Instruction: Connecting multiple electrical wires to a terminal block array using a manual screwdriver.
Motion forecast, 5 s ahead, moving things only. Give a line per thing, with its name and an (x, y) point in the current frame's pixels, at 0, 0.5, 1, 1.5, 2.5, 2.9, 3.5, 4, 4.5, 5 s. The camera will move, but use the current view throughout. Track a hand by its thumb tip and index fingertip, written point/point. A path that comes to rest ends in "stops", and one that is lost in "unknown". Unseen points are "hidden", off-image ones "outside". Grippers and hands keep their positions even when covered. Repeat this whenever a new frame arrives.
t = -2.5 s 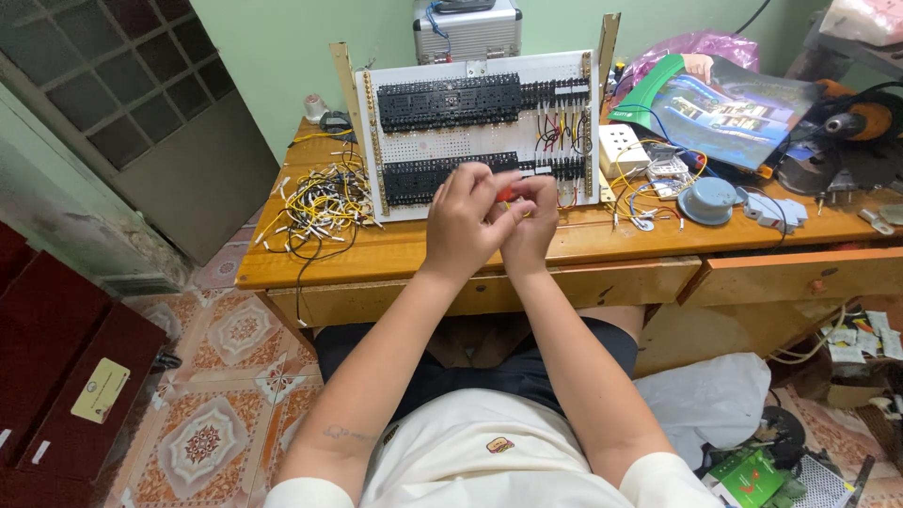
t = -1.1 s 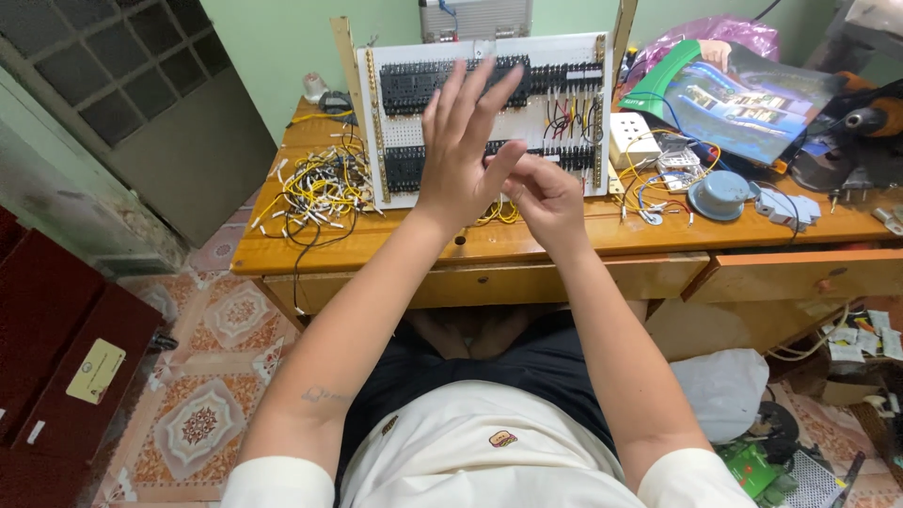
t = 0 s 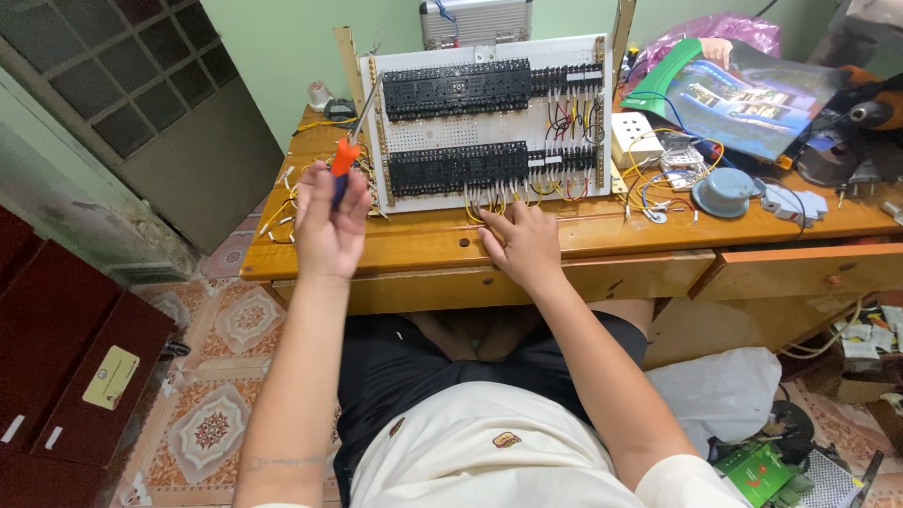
orange and blue screwdriver: (346, 150) (286, 193) (290, 231) (302, 213) (363, 213) (376, 214) (376, 218) (385, 223) (446, 242) (439, 227)
short black wire with white ferrules: hidden hidden (356, 238) (367, 252) (389, 247) (395, 245) (396, 245) (408, 238) (467, 227) (478, 224)
left hand: (324, 175)/(322, 172) (295, 206)/(300, 181) (277, 217)/(303, 232) (314, 205)/(329, 221) (397, 230)/(389, 215) (404, 235)/(398, 219) (403, 234)/(398, 226) (406, 248)/(405, 228) (441, 255)/(447, 245) (440, 242)/(440, 207)
right hand: (481, 232)/(483, 217) (492, 233)/(488, 221) (380, 258)/(369, 245) (378, 250)/(381, 247) (402, 219)/(400, 215) (406, 219)/(404, 214) (401, 220)/(400, 213) (408, 220)/(407, 214) (480, 206)/(476, 202) (508, 202)/(506, 190)

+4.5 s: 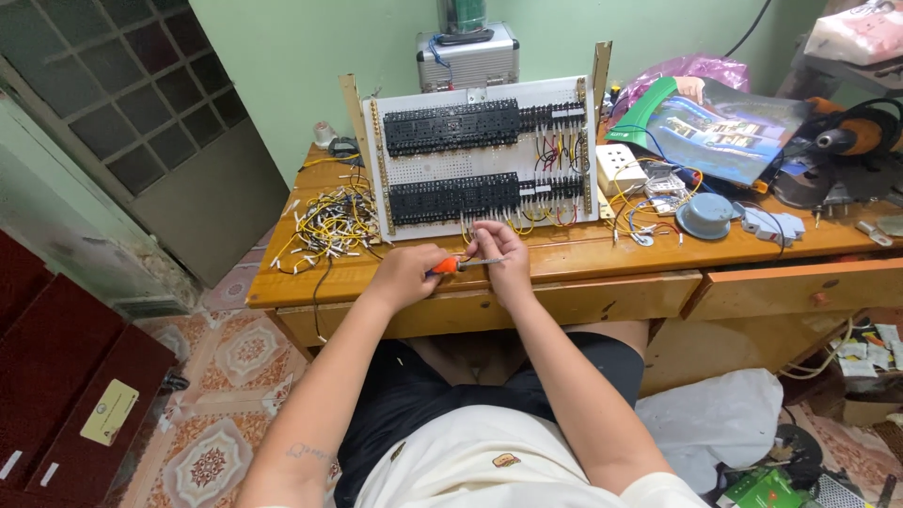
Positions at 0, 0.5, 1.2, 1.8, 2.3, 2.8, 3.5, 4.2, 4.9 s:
orange and blue screwdriver: (447, 264) (441, 249) (478, 191) (476, 196) hidden hidden (473, 197) hidden hidden
short black wire with white ferrules: (467, 248) (477, 246) (472, 273) (459, 275) stops
left hand: (443, 276)/(448, 267) (442, 263)/(441, 230) (480, 192)/(484, 176) (477, 197)/(485, 184) (478, 200)/(490, 186) (473, 202)/(487, 186) (465, 203)/(483, 184) (478, 209)/(492, 191) (473, 208)/(490, 193)
right hand: (480, 229)/(475, 224) (505, 224)/(503, 213) (505, 224)/(509, 215) (486, 222)/(489, 212) (488, 216)/(497, 204) (483, 221)/(488, 212) (484, 225)/(484, 221) (485, 218)/(496, 210) (484, 220)/(495, 220)

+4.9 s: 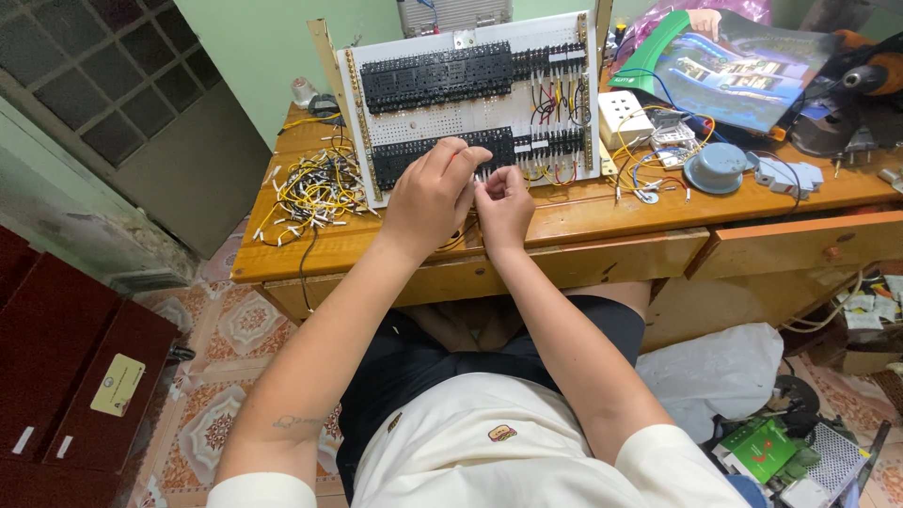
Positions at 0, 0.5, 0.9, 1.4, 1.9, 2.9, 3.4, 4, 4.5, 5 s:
left hand: (464, 175)/(482, 158) (465, 177)/(480, 158) (470, 178)/(492, 146) (481, 174)/(472, 158) (482, 178)/(495, 127) (490, 177)/(502, 147) (488, 184)/(502, 153) (478, 183)/(493, 148) (477, 179)/(492, 145) (481, 184)/(499, 143)

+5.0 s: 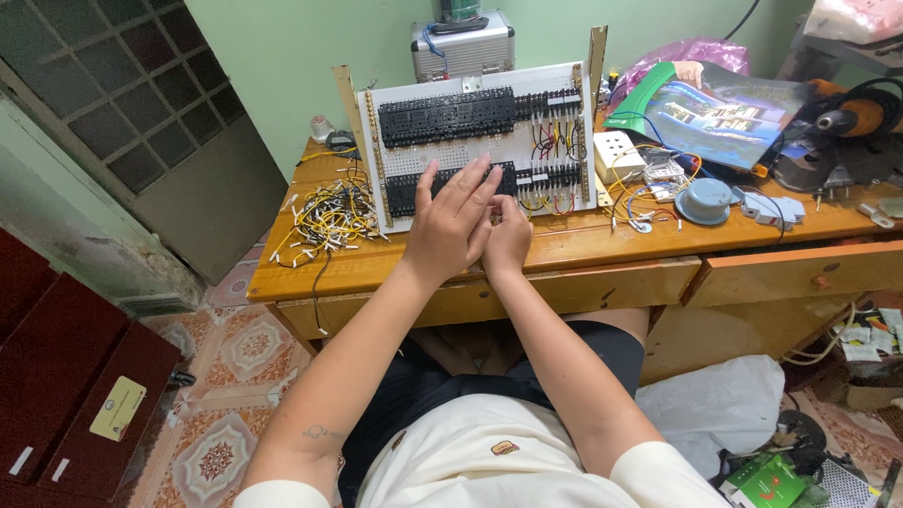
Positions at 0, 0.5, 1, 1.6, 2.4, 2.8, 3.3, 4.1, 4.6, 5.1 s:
orange and blue screwdriver: hidden hidden hidden (481, 195) (475, 198) (482, 175) hidden hidden (440, 193) (439, 202)
left hand: (485, 209)/(503, 171) (483, 208)/(500, 166) (480, 210)/(497, 168) (482, 213)/(502, 179) (456, 138)/(415, 91) (509, 168)/(486, 136) (477, 204)/(503, 160) (488, 202)/(517, 183) (439, 201)/(443, 174) (435, 207)/(441, 183)
right hand: (485, 209)/(486, 206) (480, 210)/(485, 206) (480, 212)/(484, 205) (479, 208)/(489, 203) (475, 202)/(467, 152) (486, 169)/(492, 171) (482, 218)/(490, 208) (453, 228)/(453, 206) (458, 238)/(457, 201) (483, 221)/(501, 200)

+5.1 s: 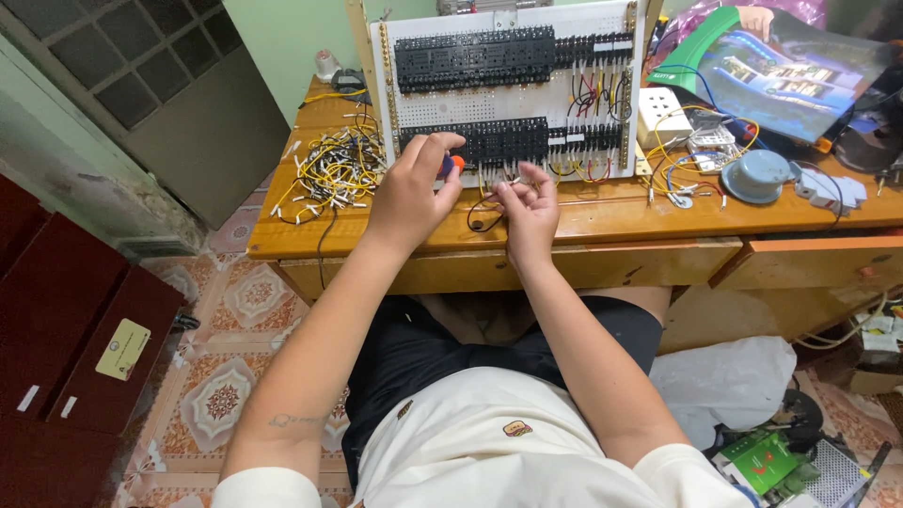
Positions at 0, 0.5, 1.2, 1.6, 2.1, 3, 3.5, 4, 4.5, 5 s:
orange and blue screwdriver: (456, 164) (462, 162) (463, 160) hidden hidden hidden hidden hidden (406, 176) (375, 185)
short black wire with white ferrules: (480, 229) (476, 231) (478, 229) (487, 226) (483, 232) (486, 232) (483, 234) (482, 233) (456, 227) (457, 230)
left hand: (451, 169)/(460, 142) (456, 169)/(472, 143) (457, 170)/(473, 144) (480, 192)/(492, 164) (472, 183)/(477, 152) (482, 185)/(491, 118) (499, 177)/(474, 115) (491, 181)/(484, 137) (371, 175)/(376, 163) (334, 183)/(347, 181)
right hand: (501, 185)/(523, 162) (493, 189)/(515, 156) (499, 186)/(524, 156) (507, 193)/(524, 161) (497, 192)/(507, 174) (494, 195)/(502, 176) (493, 195)/(499, 178) (491, 195)/(501, 175) (464, 193)/(467, 179) (474, 195)/(482, 188)

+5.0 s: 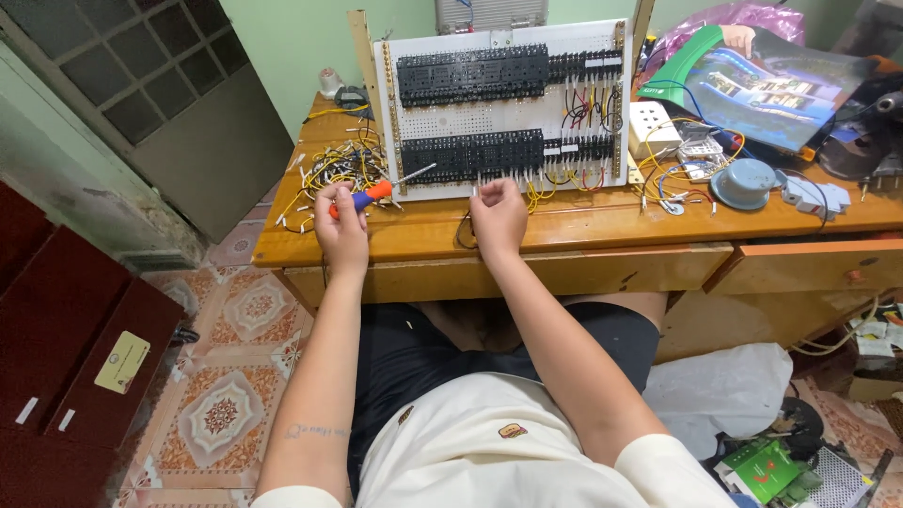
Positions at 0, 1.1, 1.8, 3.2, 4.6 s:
orange and blue screwdriver: (380, 190) (382, 193) (382, 192) (384, 191) (468, 193)
left hand: (340, 189)/(352, 187) (344, 192)/(358, 192) (345, 192)/(356, 193) (349, 194)/(356, 190) (480, 200)/(478, 175)

